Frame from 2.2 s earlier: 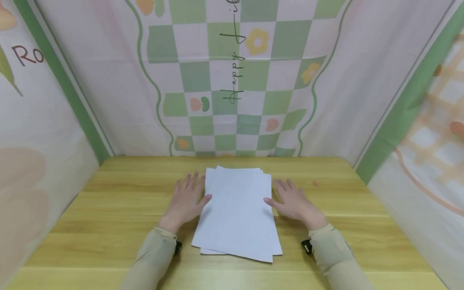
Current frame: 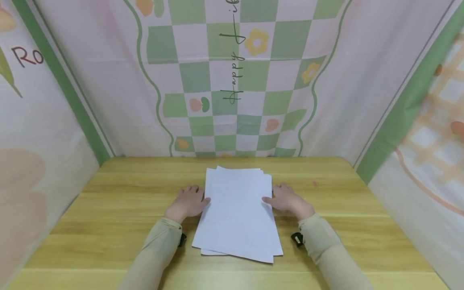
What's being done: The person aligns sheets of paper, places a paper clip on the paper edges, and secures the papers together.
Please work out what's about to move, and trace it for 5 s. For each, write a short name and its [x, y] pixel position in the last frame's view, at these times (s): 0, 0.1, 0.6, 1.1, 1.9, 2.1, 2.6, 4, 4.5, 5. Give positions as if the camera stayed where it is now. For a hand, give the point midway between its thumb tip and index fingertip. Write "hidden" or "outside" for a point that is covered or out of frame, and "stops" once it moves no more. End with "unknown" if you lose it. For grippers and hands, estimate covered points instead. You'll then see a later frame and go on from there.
right hand: [278, 194] [278, 197] [276, 194] [277, 192] [278, 188] stops

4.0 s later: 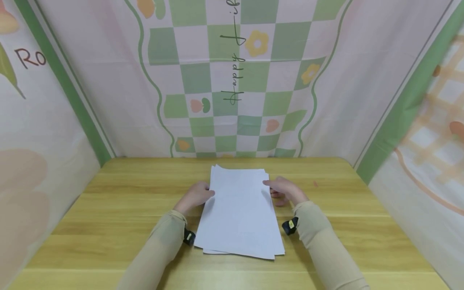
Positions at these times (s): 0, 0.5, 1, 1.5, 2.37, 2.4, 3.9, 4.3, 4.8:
stack of white paper sheets: [239, 210] [240, 210] [240, 211] [239, 209] [240, 209] [240, 209] [237, 203] [237, 198] [236, 193]
left hand: [219, 194] [219, 194] [219, 194] [219, 194] [219, 195] [219, 195] [218, 188] [216, 185] [215, 180]
right hand: [276, 186] [277, 184] [277, 185] [276, 186] [273, 189] [273, 189] [272, 187] [272, 182] [273, 176]

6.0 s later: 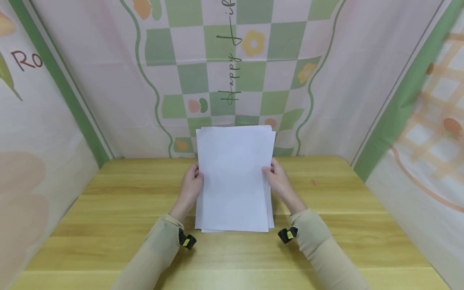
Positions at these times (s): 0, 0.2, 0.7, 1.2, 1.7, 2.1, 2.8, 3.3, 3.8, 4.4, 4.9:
stack of white paper sheets: [235, 179] [235, 177] [234, 172] [234, 167] [234, 163] stops
left hand: [212, 169] [212, 169] [211, 165] [211, 163] [211, 160] [211, 159] [210, 159] [211, 158] [211, 156] [212, 161] [214, 160]
right hand: [274, 163] [274, 161] [274, 159] [274, 155] [275, 151] [277, 150] [276, 150] [277, 151] [275, 151] stops

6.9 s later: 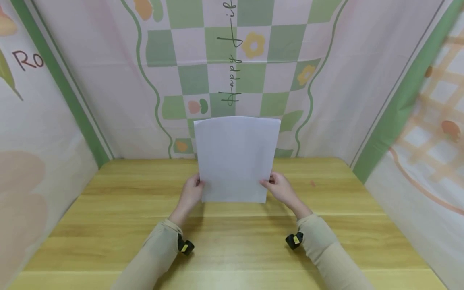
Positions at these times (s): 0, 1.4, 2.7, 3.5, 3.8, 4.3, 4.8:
left hand: [215, 177] [215, 188] [215, 183] [215, 173] [215, 172] [215, 165] [210, 160]
right hand: [270, 177] [271, 187] [269, 182] [270, 167] [269, 166] [270, 160] [272, 155]

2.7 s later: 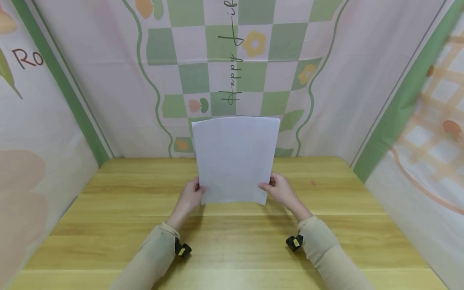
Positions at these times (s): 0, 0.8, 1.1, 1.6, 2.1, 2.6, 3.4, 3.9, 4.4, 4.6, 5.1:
left hand: [215, 182] [215, 173] [215, 171] [215, 164] [210, 159] [209, 160] [207, 156] stops
right hand: [269, 181] [270, 167] [269, 165] [270, 159] [272, 154] [274, 152] [275, 150] [275, 148] [276, 145] stops

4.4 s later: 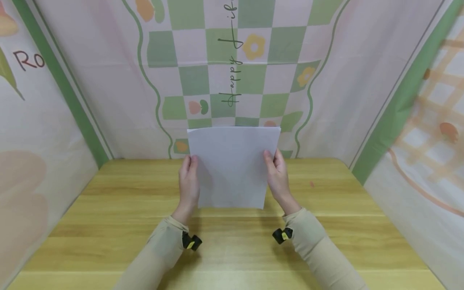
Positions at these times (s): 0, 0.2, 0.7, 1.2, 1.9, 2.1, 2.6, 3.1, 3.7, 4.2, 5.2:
left hand: [207, 157] [206, 154] [206, 154] [205, 149] [205, 149] [205, 148] [206, 144] [205, 144] [204, 141] [202, 139] [198, 137]
right hand: [276, 146] [276, 146] [275, 145] [277, 142] [278, 141] [278, 139] [279, 137] [278, 135] stops

